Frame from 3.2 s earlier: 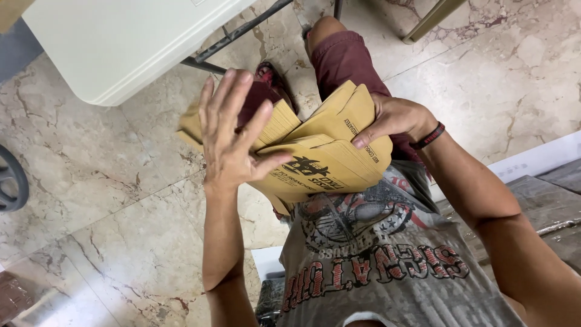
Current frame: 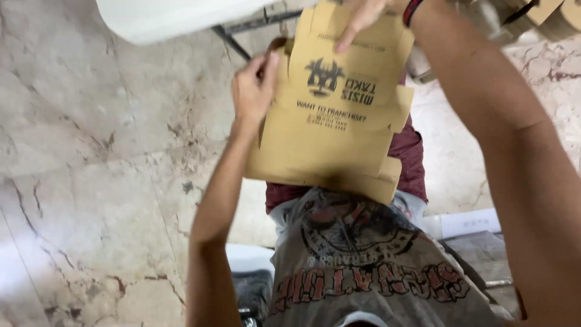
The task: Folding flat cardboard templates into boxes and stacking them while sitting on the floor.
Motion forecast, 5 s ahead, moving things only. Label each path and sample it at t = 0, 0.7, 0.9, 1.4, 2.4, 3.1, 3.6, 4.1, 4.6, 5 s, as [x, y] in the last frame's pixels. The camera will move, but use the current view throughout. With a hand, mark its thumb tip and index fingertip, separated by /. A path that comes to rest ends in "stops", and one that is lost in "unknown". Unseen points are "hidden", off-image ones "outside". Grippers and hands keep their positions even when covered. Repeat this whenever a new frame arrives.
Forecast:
stack of flat brown printed cardboard box templates: [329, 118] [356, 104] [356, 104] [356, 104] [324, 123] [351, 117] [321, 109] [318, 111] [336, 48] outside
single flat brown printed cardboard box template: hidden [324, 123] [328, 146] [335, 143] outside hidden hidden hidden hidden hidden
left hand: [277, 57]/[271, 55] [267, 116]/[262, 107] [266, 164]/[260, 169] [245, 146]/[226, 142] [305, 92]/[293, 61] [304, 99]/[272, 82] [279, 98]/[267, 90] [280, 112]/[272, 107] [274, 109]/[263, 79] outside
right hand: [341, 54]/[340, 38] [355, 64]/[362, 22] [358, 128]/[379, 51] [409, 209]/[394, 178] outside [487, 206]/[479, 199] [359, 93]/[385, 79] [356, 68]/[376, 68] [396, 77]/[412, 37] outside

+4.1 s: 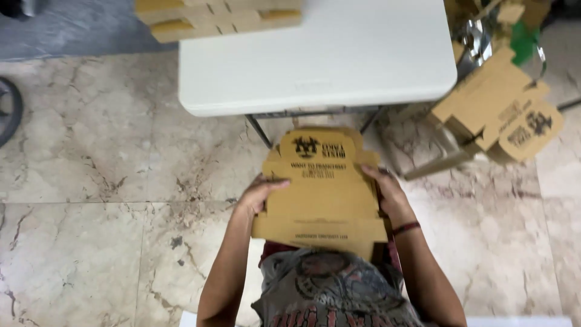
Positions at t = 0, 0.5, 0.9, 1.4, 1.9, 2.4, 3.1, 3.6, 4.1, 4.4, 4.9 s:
stack of flat brown printed cardboard box templates: [320, 189] [342, 147] [378, 16] [379, 25] [384, 37] [390, 22] [350, 164] [350, 184] [335, 182] [340, 172] [331, 172]
left hand: [289, 184]/[282, 179] [288, 180]/[285, 157] [311, 78]/[299, 48] [324, 77]/[306, 74] [321, 73]/[313, 65] [325, 76]/[304, 55] [318, 144]/[323, 124] [332, 168]/[327, 135] [280, 177]/[250, 139] [270, 178]/[268, 164] [304, 176]/[275, 161]
right hand: [354, 163]/[369, 166] [382, 175]/[395, 151] [422, 61]/[440, 25] [428, 34]/[466, 8] outside outside [428, 156]/[424, 156] [398, 169]/[402, 167] [410, 226]/[396, 213] [407, 177]/[406, 164] [382, 155]/[392, 149]

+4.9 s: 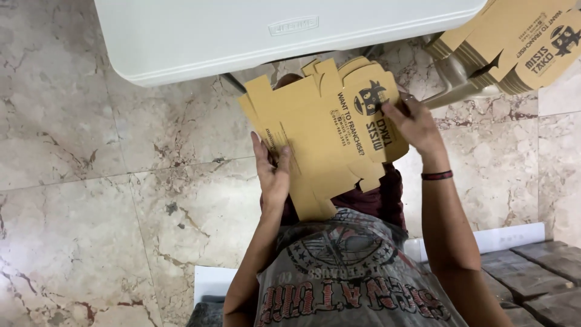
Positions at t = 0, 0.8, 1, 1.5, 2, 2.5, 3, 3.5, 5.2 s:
stack of flat brown printed cardboard box templates: [322, 136] [333, 139] [332, 135] [329, 147] outside outside outside outside outside
left hand: [292, 149]/[256, 133] [307, 108]/[287, 76] [317, 104]/[308, 80] [277, 140]/[276, 125] outside outside outside outside outside
right hand: [379, 110]/[390, 100] [364, 94]/[384, 88] [372, 88]/[388, 88] [392, 143]/[391, 128] outside outside outside outside outside

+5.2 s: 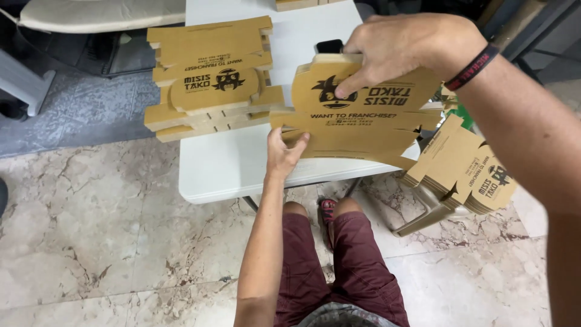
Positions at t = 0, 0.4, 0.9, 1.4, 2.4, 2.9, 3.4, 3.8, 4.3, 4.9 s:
stack of flat brown printed cardboard box templates: [359, 114] [354, 149] [322, 222] [296, 252] [290, 263] [305, 266] [319, 282] [320, 287] [315, 288] [314, 264]
left hand: [308, 137]/[302, 126] [282, 152]/[256, 129] [290, 222]/[291, 241] [266, 238]/[258, 231] [223, 237]/[225, 218] [294, 217]/[285, 246] [260, 225]/[260, 255] [255, 237]/[258, 267] [251, 240]/[256, 268] [247, 219]/[250, 246]
right hand: [341, 94]/[361, 63] [355, 138]/[394, 128] [364, 215]/[388, 230] [352, 206]/[362, 186] [299, 233]/[328, 238] [314, 266]/[334, 256] [363, 271]/[348, 243] [373, 311]/[361, 300] [369, 302]/[355, 292] [362, 285]/[355, 265]

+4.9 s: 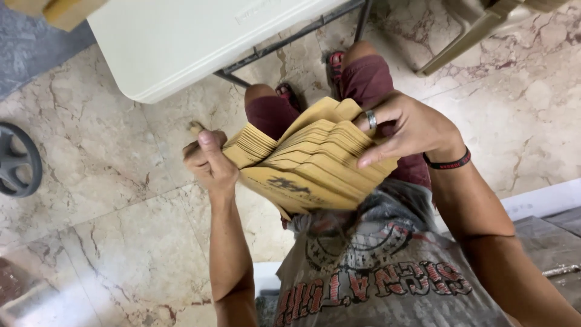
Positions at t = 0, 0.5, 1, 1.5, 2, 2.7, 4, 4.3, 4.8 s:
stack of flat brown printed cardboard box templates: [304, 162] [316, 170] [317, 176] [311, 174] [314, 168] [306, 167] [304, 168] stops
left hand: [203, 135]/[226, 162] [195, 144]/[229, 167] [194, 152]/[226, 173] [194, 148]/[229, 170] [199, 143]/[235, 151] [200, 141]/[231, 161] [201, 142]/[232, 167] stops
right hand: [368, 169]/[356, 148] [365, 172]/[342, 147] [365, 185]/[340, 152] [354, 157]/[330, 126] [357, 183]/[336, 151] [351, 184]/[327, 145] [339, 204]/[313, 143] [346, 200]/[316, 142] [328, 148]/[314, 134]

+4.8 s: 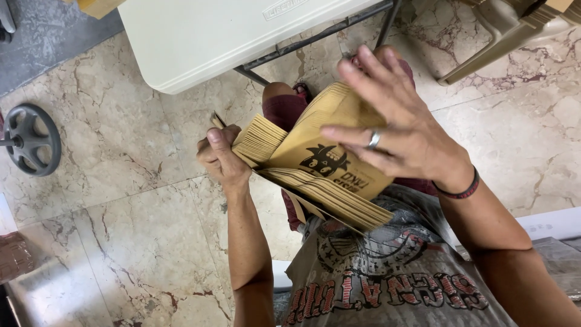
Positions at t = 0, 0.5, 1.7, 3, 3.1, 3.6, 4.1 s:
left hand: [212, 130]/[239, 156] [215, 128]/[237, 158] [220, 125]/[237, 160] [221, 124]/[235, 162] [223, 124]/[237, 161] [221, 127]/[240, 159] [218, 130]/[239, 162]
right hand: [340, 143]/[325, 128] [340, 203]/[318, 143] [329, 212]/[306, 140] [334, 177]/[296, 142] [317, 207]/[296, 141] [327, 210]/[301, 147] [334, 207]/[305, 151]

